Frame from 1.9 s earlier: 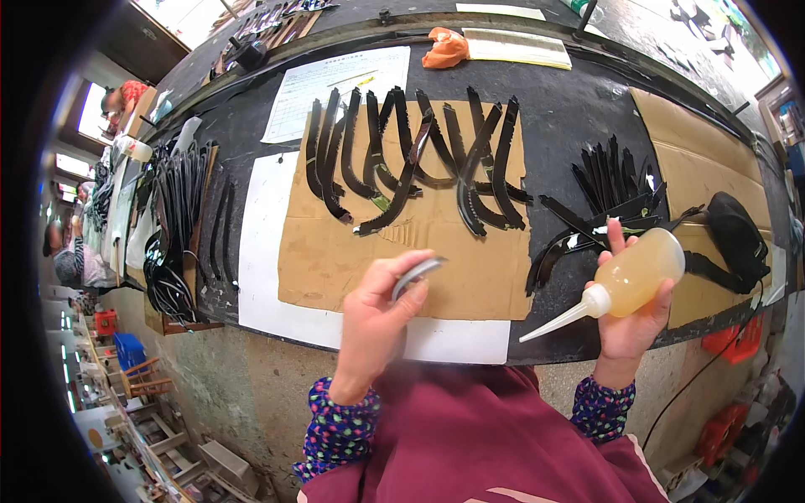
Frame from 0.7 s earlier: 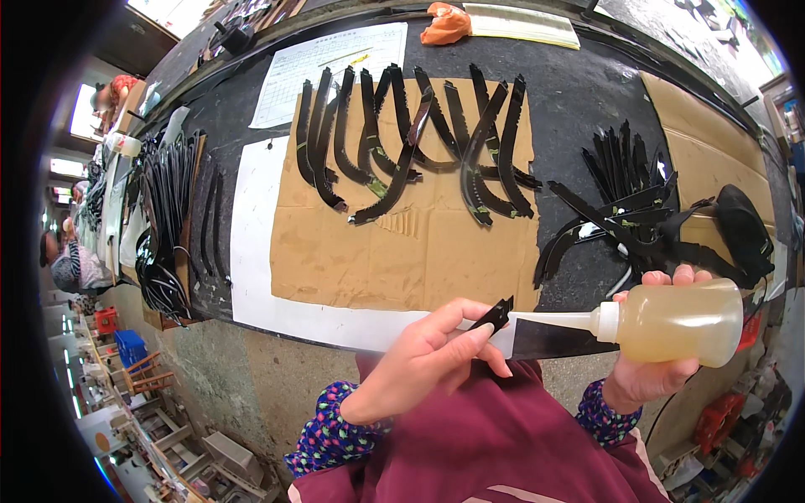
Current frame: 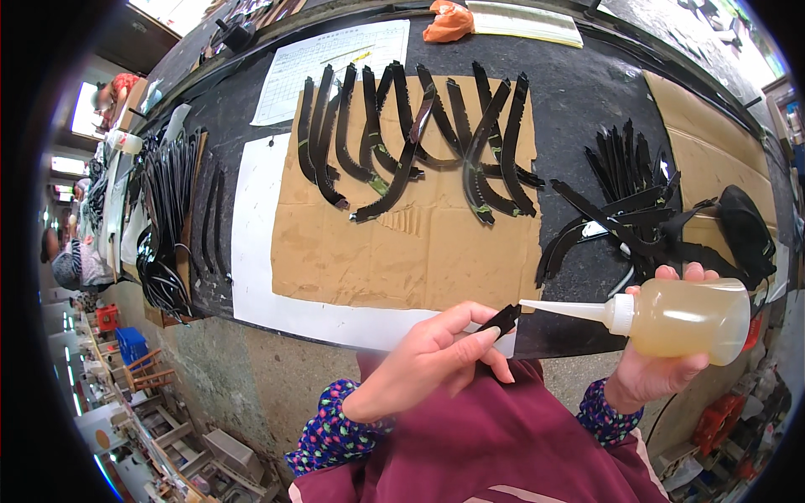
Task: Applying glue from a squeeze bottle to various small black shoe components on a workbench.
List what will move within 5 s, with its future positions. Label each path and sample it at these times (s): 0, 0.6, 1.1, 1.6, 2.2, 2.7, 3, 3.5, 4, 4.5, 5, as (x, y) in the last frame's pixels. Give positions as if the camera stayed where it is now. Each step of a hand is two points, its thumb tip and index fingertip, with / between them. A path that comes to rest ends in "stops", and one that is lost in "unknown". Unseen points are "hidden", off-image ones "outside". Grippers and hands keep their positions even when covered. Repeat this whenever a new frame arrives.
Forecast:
glue squeeze bottle: (682, 319) (673, 315) (671, 318) (669, 318) (668, 318) (668, 314) (668, 312) (666, 318) (664, 320) (662, 296) (667, 269)
curved black shoe strip: (484, 334) (486, 337) (486, 334) (486, 332) (487, 330) (489, 337) (490, 338) (491, 334) (488, 330) (447, 318) (295, 208)
left hand: (493, 330)/(506, 329) (497, 334)/(508, 332) (494, 329)/(509, 328) (494, 325)/(506, 327) (494, 322)/(509, 325) (498, 331)/(513, 331) (499, 335)/(514, 333) (498, 330)/(510, 335) (493, 323)/(506, 327) (449, 317)/(466, 314) (315, 152)/(321, 158)

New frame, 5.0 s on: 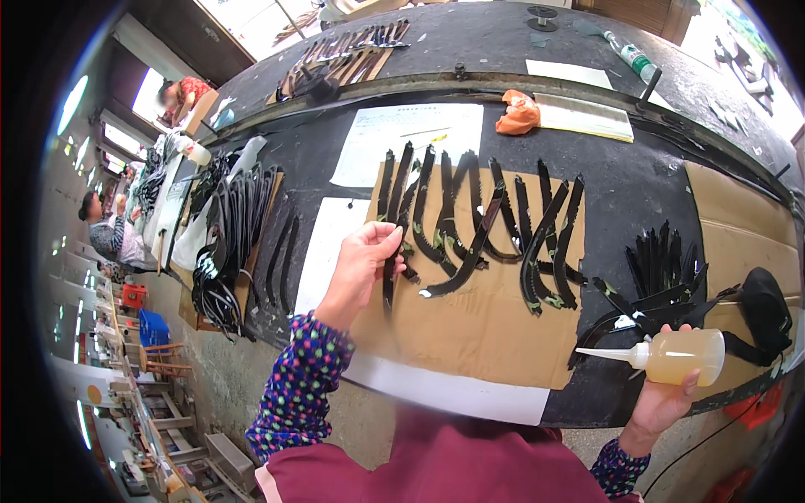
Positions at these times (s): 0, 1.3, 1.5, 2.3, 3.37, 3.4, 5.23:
glue squeeze bottle: (680, 357) (682, 367) (682, 369) (708, 408) (671, 385) (669, 384) (662, 375)
curved black shoe strip: (389, 287) (360, 313) (366, 295) stops
curved black shoe strip: (625, 308) (625, 308) (625, 308) (627, 312) (514, 389) (513, 389) hidden
left hand: (398, 230)/(402, 234) (368, 265)/(347, 245) (373, 244)/(347, 227) (624, 290)/(595, 294) (517, 390)/(528, 377) (517, 390)/(529, 377) unknown

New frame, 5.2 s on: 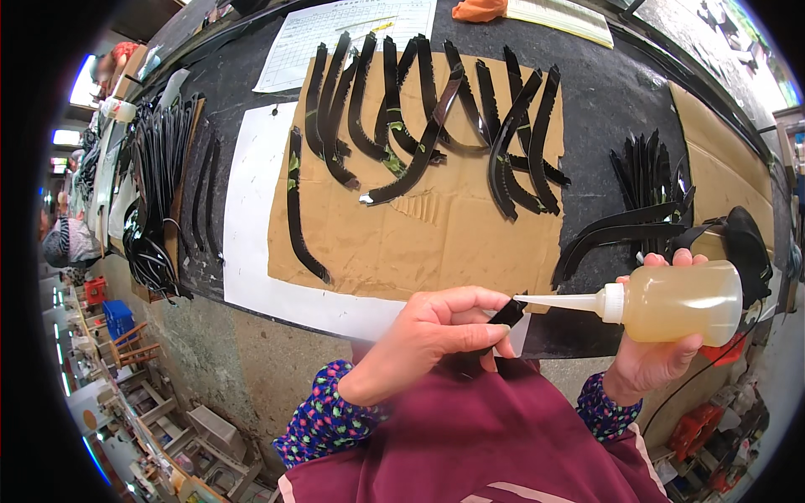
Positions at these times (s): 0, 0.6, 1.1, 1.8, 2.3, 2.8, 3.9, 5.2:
glue squeeze bottle: (675, 303) (672, 306) (669, 308) (667, 306) (668, 307) (666, 307) (712, 342) hidden
curved black shoe strip: hidden (486, 325) (483, 323) (483, 323) (488, 343) (449, 350) (342, 250) (342, 250)
curved black shoe strip: (608, 234) (608, 234) (608, 234) (608, 234) (608, 234) (608, 234) (615, 227) (485, 347)
right hand: (695, 342)/(695, 251) (693, 347)/(691, 254) (690, 348)/(688, 256) (690, 343)/(688, 253) (687, 342)/(690, 261) (685, 337)/(687, 267) (724, 363)/(729, 325) unknown

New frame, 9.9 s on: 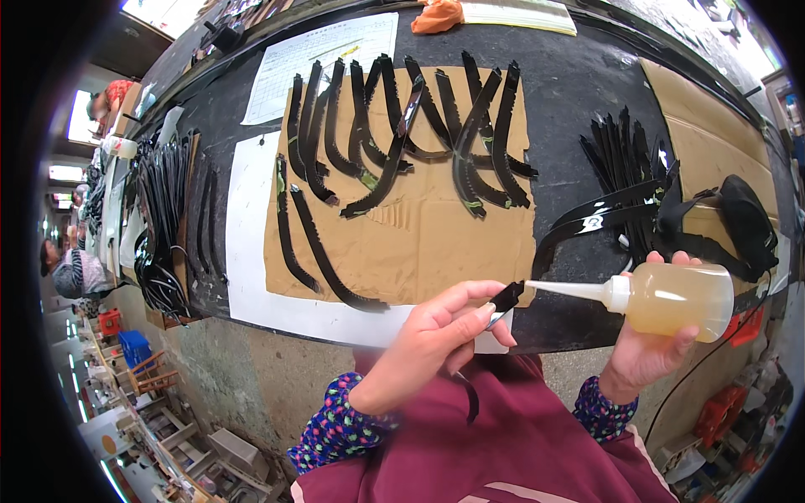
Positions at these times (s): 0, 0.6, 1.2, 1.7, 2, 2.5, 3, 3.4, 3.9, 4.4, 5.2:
glue squeeze bottle: (673, 299) (674, 290) (718, 316) (726, 328) (716, 318) (684, 301) (673, 308) (667, 305) (662, 306) (665, 299) (661, 306)
curved black shoe strip: (464, 348) (377, 274) (370, 266) stops
curved black shoe strip: (594, 223) (594, 223) (617, 212) (610, 218) (520, 200) (505, 281) (478, 322) (475, 320) stops
curved black shoe strip: (595, 205) (595, 205) (622, 199) (617, 213) (515, 217) (509, 290) (472, 323) (469, 316) stops
left hand: (487, 311)/(502, 291) (329, 235)/(334, 229) (613, 225)/(608, 192) (635, 222)/(637, 214) (545, 172)/(550, 136) (523, 254)/(533, 251) (489, 312)/(501, 291) (485, 314)/(497, 293) (484, 311)/(497, 293) (488, 314)/(501, 296) (480, 309)/(494, 294)
right hand: (694, 329)/(693, 258) (695, 313)/(694, 256) (733, 341)/(739, 297) (739, 350)/(743, 309) (733, 345)/(738, 294) (710, 330)/(700, 259) (692, 349)/(698, 258) (682, 342)/(693, 254) (677, 346)/(689, 252) (681, 335)/(689, 249) (676, 346)/(685, 254)

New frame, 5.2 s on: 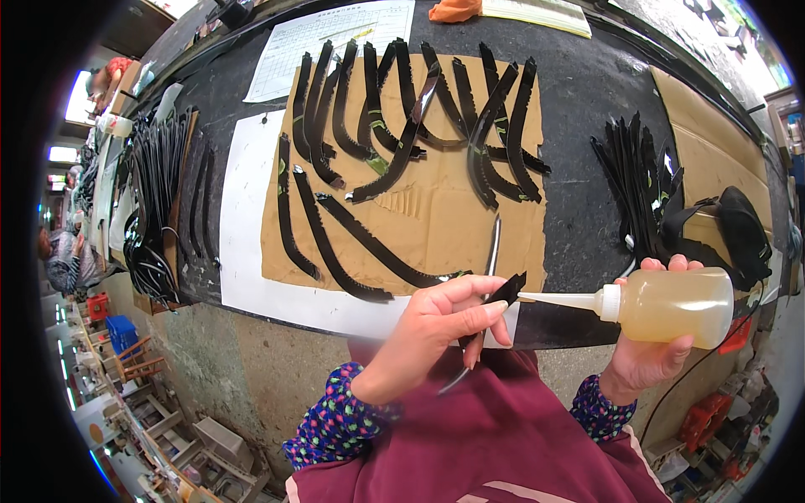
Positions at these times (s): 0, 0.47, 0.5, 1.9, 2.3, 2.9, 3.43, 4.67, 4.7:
glue squeeze bottle: (669, 306) (669, 304) (669, 304) (673, 305) (671, 308) (658, 301) (643, 296) (656, 288) (656, 287)
curved black shoe strip: (484, 313) (483, 313) (483, 313) (492, 320) (491, 317) (450, 300) (422, 283) (397, 289) (397, 289)
curved black shoe strip: (483, 311) (483, 310) (483, 310) (487, 315) (488, 315) (489, 305) (480, 295) (464, 258) (464, 259)
left hand: (495, 301)/(504, 287) (493, 302)/(504, 285) (494, 303)/(505, 285) (507, 312)/(517, 295) (504, 307)/(514, 296) (455, 268)/(465, 267) (449, 265)/(419, 227) (472, 266)/(470, 251) (471, 267)/(469, 253)
right hand: (685, 344)/(692, 257) (689, 342)/(692, 256) (689, 341)/(692, 256) (692, 339)/(694, 258) (690, 342)/(691, 262) (677, 332)/(675, 256) (665, 321)/(657, 252) (680, 309)/(669, 251) (681, 309)/(669, 250)

